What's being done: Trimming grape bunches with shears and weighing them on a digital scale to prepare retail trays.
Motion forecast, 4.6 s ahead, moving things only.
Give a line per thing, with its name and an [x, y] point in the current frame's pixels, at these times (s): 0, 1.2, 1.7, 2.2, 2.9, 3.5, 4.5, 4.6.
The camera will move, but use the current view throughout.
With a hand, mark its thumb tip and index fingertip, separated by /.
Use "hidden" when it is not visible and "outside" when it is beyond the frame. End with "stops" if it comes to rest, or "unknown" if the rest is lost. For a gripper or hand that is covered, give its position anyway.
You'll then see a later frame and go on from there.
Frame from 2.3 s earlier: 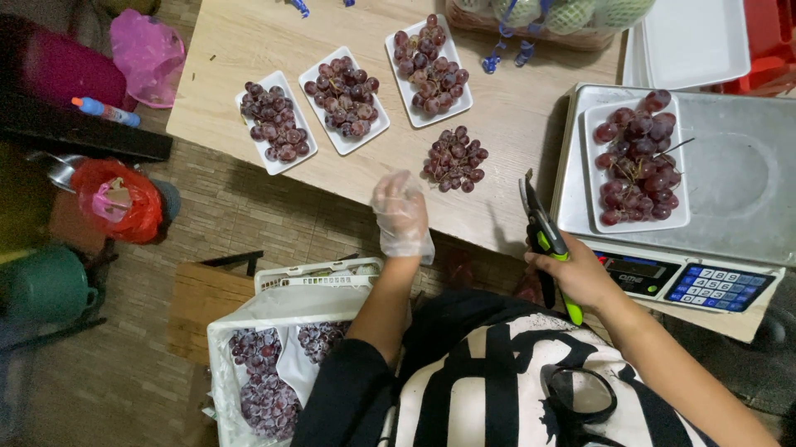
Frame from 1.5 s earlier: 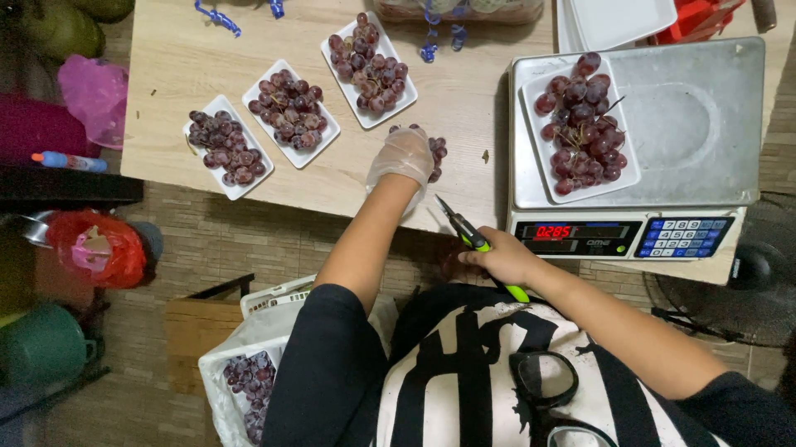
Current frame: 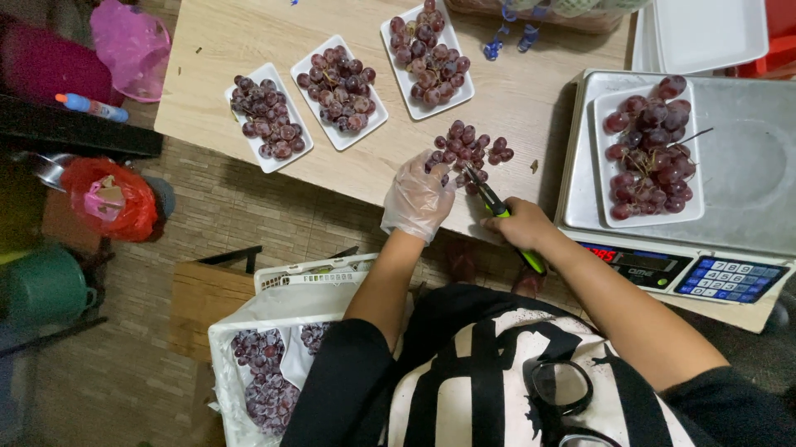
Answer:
green and black shears: [501, 214] [508, 237] [790, 302] outside outside outside outside outside
left hand: [452, 183]/[444, 169] [428, 184]/[426, 182] [650, 181]/[679, 160] [719, 232]/[756, 175] [509, 226]/[486, 220] [439, 190]/[436, 179] [523, 149]/[534, 142] [570, 146]/[570, 138]
right hand: [483, 226]/[497, 215] [494, 246]/[501, 246] [749, 309]/[736, 312] [792, 345]/[766, 329] outside/[793, 292] outside/[784, 276] outside/[795, 274] outside

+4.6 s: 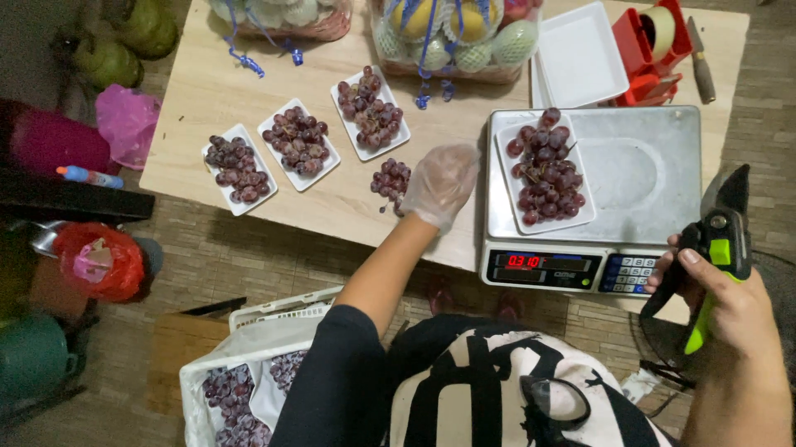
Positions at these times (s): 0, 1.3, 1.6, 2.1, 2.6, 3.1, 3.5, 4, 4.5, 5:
green and black shears: [718, 248] [609, 242] [491, 210] [500, 223] [446, 214] [464, 223] [490, 251] [479, 266] [387, 325] [371, 335]
white foam tray: [581, 56] [499, 104] [432, 214] [456, 232] [412, 223] [413, 195] stops
small red grape bunch: [393, 181] [393, 181] [393, 181] [400, 168] [331, 166] [431, 194] [424, 177] stops
left hand: [473, 162]/[476, 158] [488, 166]/[483, 165] [445, 270]/[447, 261] [408, 176]/[399, 161] [344, 159]/[332, 158] [439, 202]/[429, 171] [425, 187]/[419, 162] [402, 338]/[381, 325] [342, 413]/[357, 395] [327, 366]/[317, 364]
right hand: [685, 258]/[669, 246] [573, 266]/[575, 247] [466, 236]/[482, 218] [487, 256]/[511, 224] [438, 235]/[453, 220] [443, 243]/[466, 224] [475, 275]/[491, 248] [475, 293]/[477, 280] [392, 352]/[389, 334] [377, 362]/[378, 344]

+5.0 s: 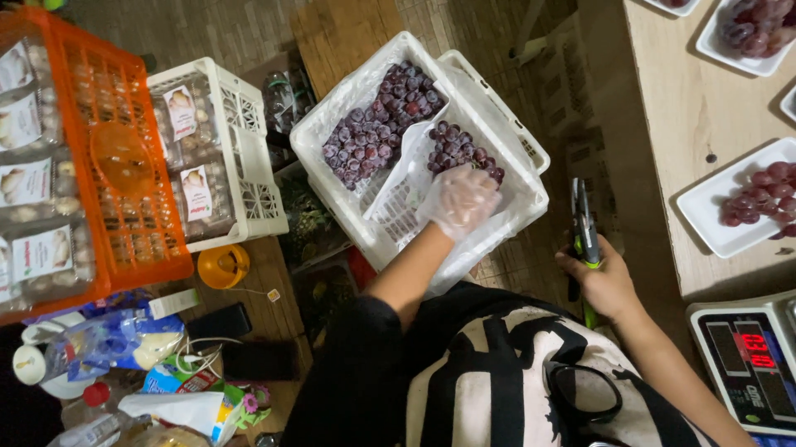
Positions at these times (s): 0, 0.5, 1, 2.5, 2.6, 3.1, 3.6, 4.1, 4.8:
green and black shears: [585, 238] [584, 246] [565, 241] [484, 226] [482, 226] [681, 301] [723, 331] [709, 259] [712, 260]
large purple grape bunch: [463, 154] [429, 167] [433, 158] [426, 169] stops
left hand: [488, 199]/[482, 188] [409, 184]/[406, 186] [425, 162]/[428, 159] [411, 174]/[413, 174] [418, 175]/[423, 171] [711, 179]/[705, 164] [764, 228]/outside [751, 220]/[790, 181] [764, 202]/outside
right hand: [559, 258]/[570, 247] [561, 263]/[572, 251] [546, 257]/[557, 246] [478, 254]/[477, 237] [476, 254]/[477, 237] [646, 297]/[652, 291] [703, 322]/[701, 321] [691, 255]/[689, 258] [697, 255]/[693, 259]

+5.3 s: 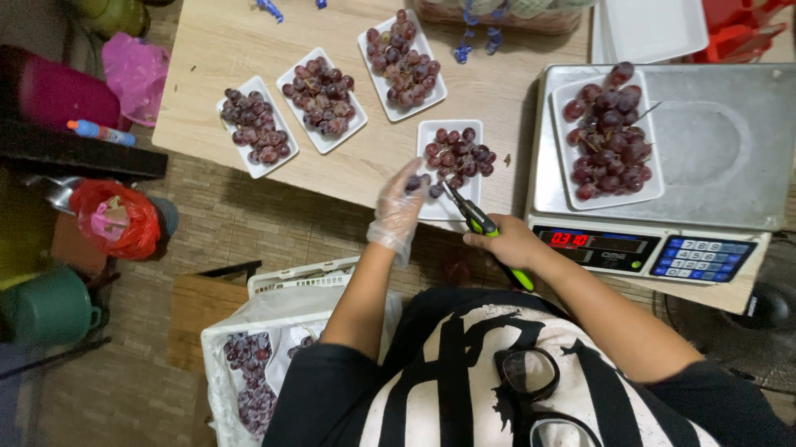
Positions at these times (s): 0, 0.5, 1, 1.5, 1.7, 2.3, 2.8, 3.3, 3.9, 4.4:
green and black shears: [479, 223] [696, 284] [764, 319] outside [766, 231] [667, 149] [574, 182] [527, 195] [637, 194] [669, 217]
white tray of dark grapes: [607, 138] [607, 138] [607, 138] [607, 138] [607, 138] [596, 148] [507, 183] [360, 216] [331, 167] [331, 166]
left hand: [432, 180]/[424, 157] [632, 127]/[660, 94] [662, 147]/[674, 105] [496, 148]/[489, 130] [499, 170]/[497, 152] [550, 168]/[545, 156] [464, 212]/[463, 187] [343, 240]/[338, 221] [306, 191]/[306, 183] [496, 169]/[475, 138]
right hand: [467, 240]/[479, 238] [665, 291]/[664, 286] [730, 323]/[724, 315] [757, 277]/[742, 271] [717, 239]/[723, 230] [639, 176]/[658, 155] [554, 223]/[566, 191] [503, 234]/[510, 201] [580, 212]/[606, 192] [606, 235]/[634, 216]

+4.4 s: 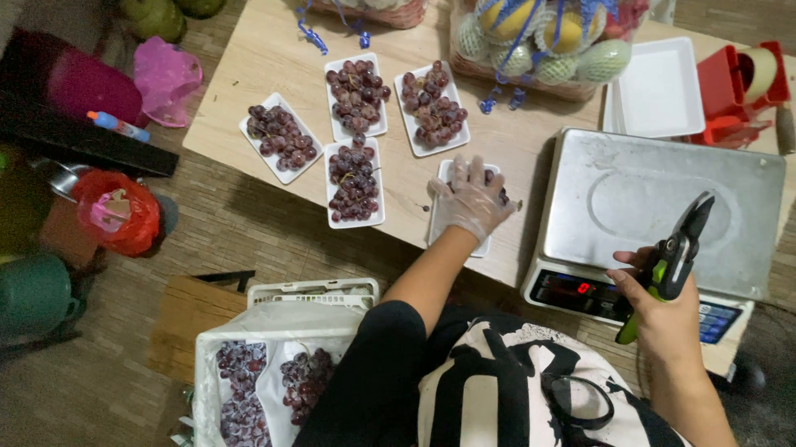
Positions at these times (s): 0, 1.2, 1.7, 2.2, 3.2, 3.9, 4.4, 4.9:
green and black shears: [672, 263] [747, 295] [671, 271] [511, 270] [399, 329] [348, 386] [348, 381] [471, 302]
white foam tray: [465, 207] [451, 198] stops
small red grape bunch: [483, 189] [456, 183] stops
large purple grape bunch: [306, 382] [306, 382] [306, 382] [306, 382] [326, 368] [325, 367] [319, 370] [318, 371]
left hand: [516, 203]/[497, 173] [477, 239]/[489, 212] [501, 245]/[490, 212] [343, 374]/[337, 367] [295, 392]/[297, 393] [310, 414]/[307, 415] [296, 433]/[296, 430] [311, 333]/[316, 327]
right hand: [614, 274]/[640, 259] [693, 310]/[707, 294] [634, 296]/[640, 278] [504, 301]/[493, 277] [406, 358]/[396, 335] [356, 409]/[366, 403] [360, 398]/[363, 387] [470, 325]/[470, 320]

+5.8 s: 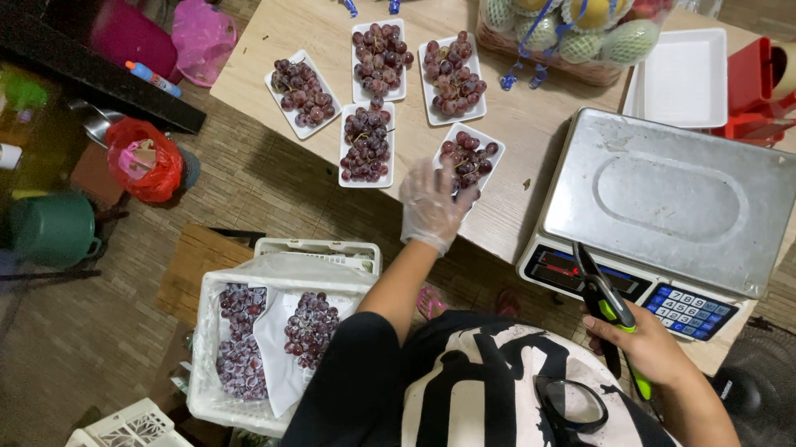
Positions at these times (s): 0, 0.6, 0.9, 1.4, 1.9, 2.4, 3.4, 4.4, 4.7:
green and black shears: [609, 310] [619, 317] [641, 322] [709, 318] [597, 264] [421, 276] [343, 330] [320, 317] [339, 313]
white foam tray: [463, 168] [458, 170] [457, 175] [615, 170] [604, 197] hidden hidden hidden hidden
small red grape bunch: [470, 159] [468, 155] [470, 161] [641, 154] [614, 183] hidden hidden hidden hidden
large purple grape bunch: [311, 328] [311, 328] [311, 328] [311, 328] [311, 328] [316, 324] [318, 326] [309, 330] [284, 344]
left hand: [473, 193]/[445, 160] [495, 188]/[483, 137] [494, 191]/[483, 141] [662, 205]/[668, 139] [457, 236]/[420, 200] [275, 337]/[283, 341] [292, 326]/[292, 322] [293, 314]/[290, 314] [263, 334]/[264, 332]
right hand: [585, 323]/[594, 328] [597, 328]/[600, 329] [619, 334]/[622, 331] [680, 329]/[687, 334] [582, 287]/[582, 284] [418, 299]/[427, 290] [338, 358]/[352, 333] [339, 318]/[335, 305] [358, 327]/[355, 302]

